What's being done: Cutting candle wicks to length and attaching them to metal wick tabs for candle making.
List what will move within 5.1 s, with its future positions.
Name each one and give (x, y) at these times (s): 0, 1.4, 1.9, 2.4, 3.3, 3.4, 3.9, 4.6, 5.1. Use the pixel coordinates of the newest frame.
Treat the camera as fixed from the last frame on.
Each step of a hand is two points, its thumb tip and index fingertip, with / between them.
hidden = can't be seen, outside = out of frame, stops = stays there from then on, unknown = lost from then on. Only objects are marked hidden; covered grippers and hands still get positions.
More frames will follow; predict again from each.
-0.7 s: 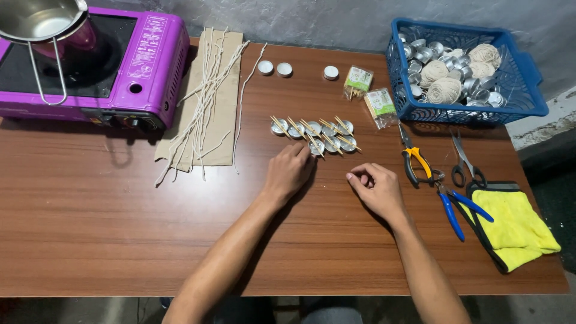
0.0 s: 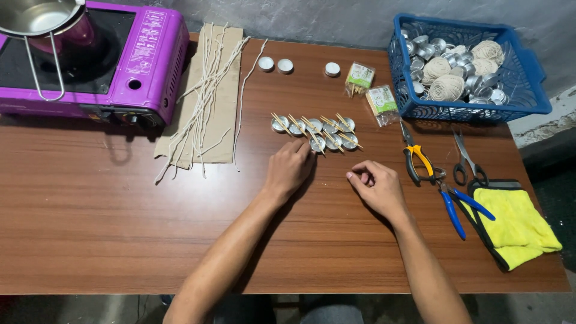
black-handled scissors: (466, 159) (466, 159) (466, 159) (471, 165) (488, 158) (494, 154) (511, 148) (478, 144) (354, 181)
short white wick piece: (218, 143) (218, 143) (218, 143) (218, 143) (218, 143) (218, 143) (223, 139) (261, 142) (306, 159)
left hand: (314, 155)/(307, 154) (300, 152)/(293, 163) (289, 154)/(284, 168) (287, 155)/(281, 171) (250, 143)/(251, 141) (236, 138)/(234, 137) (211, 144)/(210, 148) (251, 148)/(253, 151) (295, 161)/(297, 161)
right hand: (350, 175)/(354, 170) (368, 165)/(368, 165) (440, 157)/(444, 159) (473, 172)/(482, 172) (484, 171)/(494, 177) (489, 170)/(500, 176) (500, 163)/(511, 167) (449, 157)/(456, 150) (349, 200)/(359, 203)

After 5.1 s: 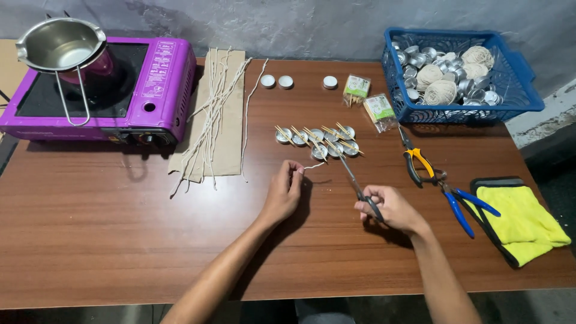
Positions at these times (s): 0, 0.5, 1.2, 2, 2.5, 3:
black-handled scissors: (356, 185) (340, 194) stops
short white wick piece: (310, 167) (320, 177) (323, 181) stops
left hand: (300, 170)/(301, 170) (313, 182)/(311, 182) (318, 187)/(314, 187) stops
right hand: (353, 204)/(363, 207) (339, 219)/(351, 228) stops

